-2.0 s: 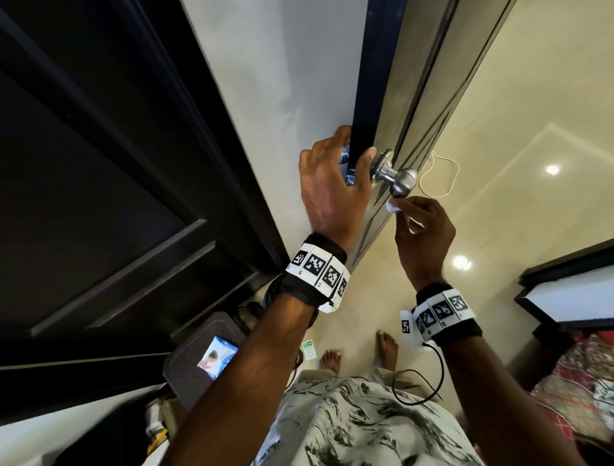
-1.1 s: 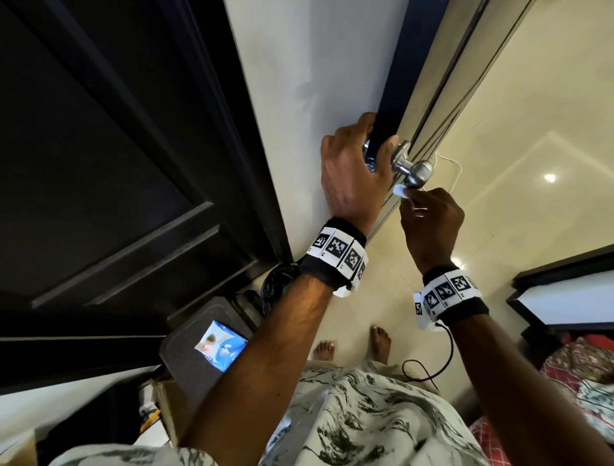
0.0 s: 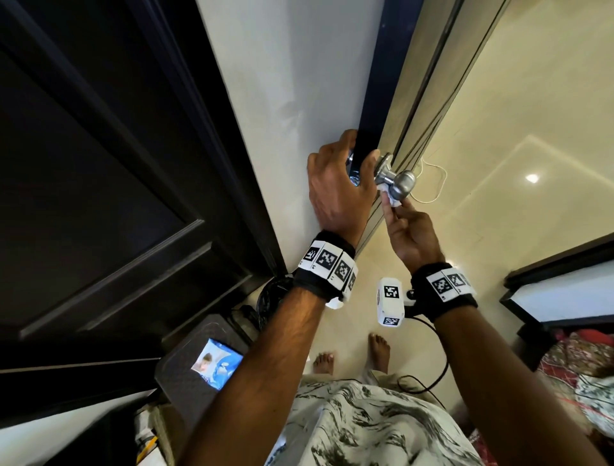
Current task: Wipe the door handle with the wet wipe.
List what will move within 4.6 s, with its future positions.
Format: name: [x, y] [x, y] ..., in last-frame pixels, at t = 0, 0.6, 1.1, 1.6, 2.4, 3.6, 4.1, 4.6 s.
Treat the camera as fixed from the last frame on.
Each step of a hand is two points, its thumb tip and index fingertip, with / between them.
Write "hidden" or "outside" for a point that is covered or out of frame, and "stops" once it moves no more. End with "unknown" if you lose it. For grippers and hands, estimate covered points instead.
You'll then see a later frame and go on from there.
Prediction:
white wet wipe: [390, 195] [388, 184] [408, 212] [403, 197] [403, 175] [409, 174] [387, 190] [397, 190]
dark door with silver knobs: [413, 96] [413, 96] [419, 92] stops
right hand: [392, 216]/[392, 189] [386, 211]/[380, 195] [419, 219]/[419, 203] [419, 195]/[416, 187] [404, 185]/[410, 174] [405, 192]/[395, 172] [388, 201]/[381, 191] [397, 198]/[391, 193]

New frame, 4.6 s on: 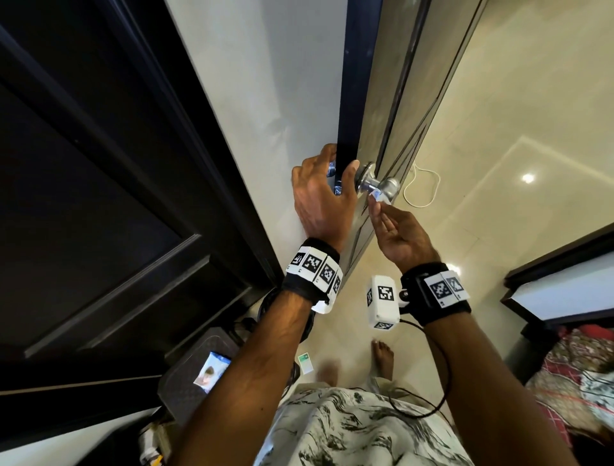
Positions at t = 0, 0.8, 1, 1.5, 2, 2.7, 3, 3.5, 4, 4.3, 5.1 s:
white wet wipe: [380, 196] [393, 191] [394, 178] [392, 177] [375, 162] [377, 164] [373, 176] [357, 201] [351, 194] [356, 182] [375, 154]
dark door with silver knobs: [391, 106] [391, 106] [393, 105] [393, 101] [393, 94] [391, 108] [392, 118] [396, 121] [395, 112] [399, 106] [401, 87]
left hand: [354, 160]/[335, 148] [351, 158]/[331, 147] [353, 159]/[332, 148] [351, 159]/[330, 147] [349, 159]/[331, 147] [345, 158]/[326, 146] [347, 159]/[329, 147] [346, 158]/[329, 147] [348, 157]/[332, 148] [345, 162]/[332, 148] [333, 165]/[326, 142]
right hand: [379, 204]/[376, 200] [390, 196]/[392, 191] [397, 182]/[401, 173] [391, 181]/[393, 178] [382, 161]/[382, 158] [377, 175]/[374, 170] [371, 188]/[372, 181] [360, 196]/[360, 194] [353, 197]/[360, 194] [364, 181]/[361, 180] [381, 152]/[377, 145]

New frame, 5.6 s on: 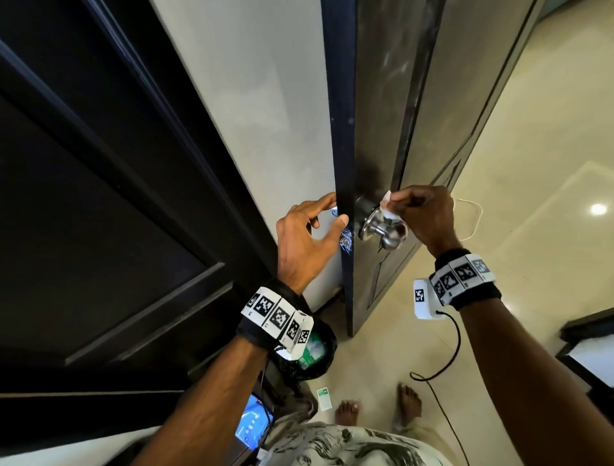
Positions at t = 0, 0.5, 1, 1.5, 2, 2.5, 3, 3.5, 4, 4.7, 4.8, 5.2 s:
white wet wipe: [388, 205] [382, 220] [366, 250] [359, 253] [356, 244] [375, 209] [380, 203] [385, 199] [363, 254] [348, 255] [347, 257] [323, 254]
dark door with silver knobs: [413, 139] [417, 153] [411, 163] [402, 149] [399, 145] [398, 143] [398, 139] [401, 134] [394, 128] stops
left hand: [343, 216]/[333, 193] [339, 215]/[326, 191] [334, 219]/[326, 192] [329, 220]/[326, 191] [327, 220]/[328, 191] [324, 222]/[330, 190] [327, 222]/[334, 192] [328, 222]/[335, 194] [323, 234]/[330, 207] [335, 271]/[330, 250] [337, 272]/[331, 249] [320, 252]/[319, 245]
right hand: [385, 204]/[390, 199] [378, 233]/[380, 222] [367, 243]/[372, 236] [361, 249]/[364, 245] [359, 239]/[361, 238] [382, 197]/[383, 195] [382, 206]/[384, 200] [383, 196]/[389, 192] [362, 248]/[365, 243] [358, 262]/[350, 248] [354, 264]/[345, 251] [370, 247]/[362, 238]

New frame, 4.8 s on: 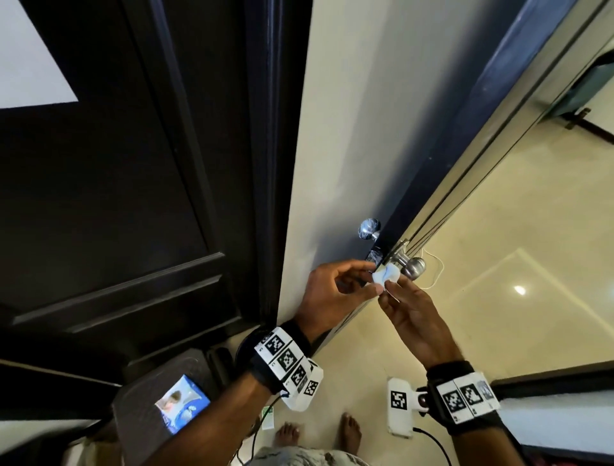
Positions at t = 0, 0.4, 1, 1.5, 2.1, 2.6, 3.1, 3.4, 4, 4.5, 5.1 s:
white wet wipe: [386, 275] [359, 268] [379, 254] [368, 250] [380, 238] [377, 257] [372, 254] [369, 258] [368, 265] [363, 270] [358, 263]
dark door with silver knobs: [451, 173] [450, 178] [442, 179] [433, 181] [432, 183] [433, 189] [434, 192] stops
left hand: [379, 286]/[373, 264] [357, 265]/[355, 259] [381, 257]/[375, 250] [370, 251]/[364, 246] [381, 243]/[374, 241] [379, 260]/[374, 258] [368, 259]/[370, 255] [359, 272]/[369, 266] [359, 280]/[363, 271] [359, 284]/[365, 276] [361, 264]/[359, 261]
right hand: [387, 283]/[381, 270] [402, 272]/[398, 262] [400, 258]/[402, 246] [399, 255]/[397, 246] [397, 254]/[395, 248] [399, 256]/[397, 249] [402, 257]/[397, 250] [399, 257]/[395, 249] [401, 258]/[397, 251] [403, 258]/[397, 252] [405, 262]/[397, 256]

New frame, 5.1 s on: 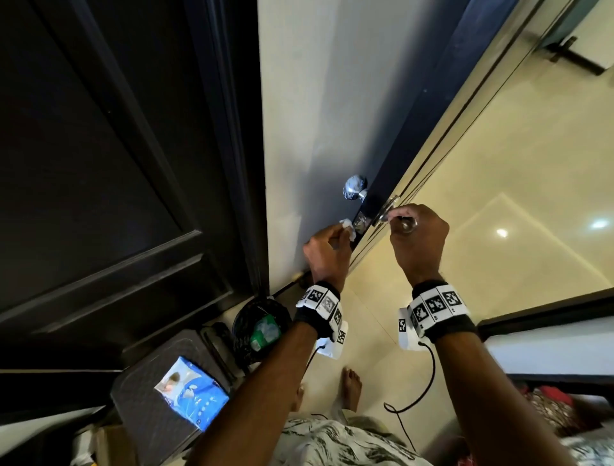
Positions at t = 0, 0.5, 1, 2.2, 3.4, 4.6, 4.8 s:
white wet wipe: [347, 228] [359, 216] [356, 219] [359, 234] [356, 251] [385, 259] [406, 255]
dark door with silver knobs: [424, 144] [425, 147] [420, 148] [426, 146] [419, 144] [441, 165] [452, 169]
left hand: [350, 229]/[348, 225] [358, 221]/[352, 212] [357, 219]/[352, 212] [363, 240]/[359, 239] [353, 257]/[352, 249] [380, 269]/[372, 248] [387, 274]/[377, 253]
right hand: [398, 222]/[389, 216] [400, 224]/[393, 217] [399, 224]/[390, 216] [402, 225]/[392, 219] [356, 252]/[353, 246] [387, 256]/[391, 259] [406, 252]/[410, 249]

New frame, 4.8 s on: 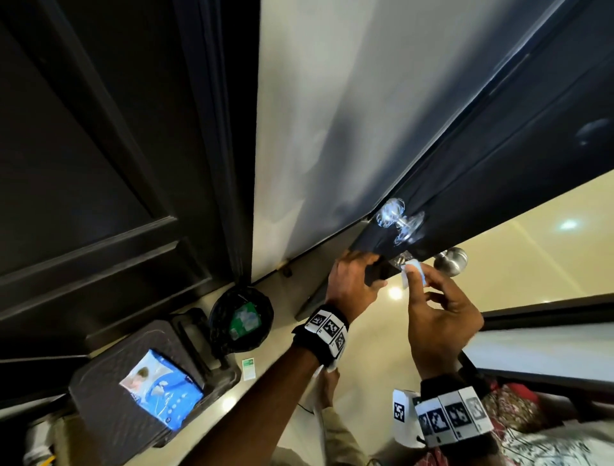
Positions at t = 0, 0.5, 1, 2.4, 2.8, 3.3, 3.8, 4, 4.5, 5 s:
white wet wipe: [414, 270] [424, 279] [418, 279] [412, 297] [428, 302] [446, 318] [499, 328] [500, 321] [517, 279] [516, 274]
dark door with silver knobs: [470, 173] [484, 175] [481, 179] [499, 187] [534, 198] [564, 204] [593, 212] [597, 209] [592, 200] [593, 196]
left hand: [385, 282]/[375, 258] [393, 286]/[384, 267] [392, 286]/[383, 266] [405, 296]/[396, 277] [415, 307]/[413, 290] [424, 325]/[426, 312] [435, 341]/[449, 317] [452, 340]/[458, 327] [474, 331]/[463, 328] [486, 335]/[463, 334]
right hand: [415, 268]/[419, 264] [428, 278]/[425, 292] [423, 276]/[420, 286] [424, 288]/[421, 299] [435, 300]/[431, 305] [453, 315]/[448, 328] [508, 326]/[504, 330] [505, 322]/[508, 322] [514, 287]/[526, 281] [515, 286]/[518, 270]

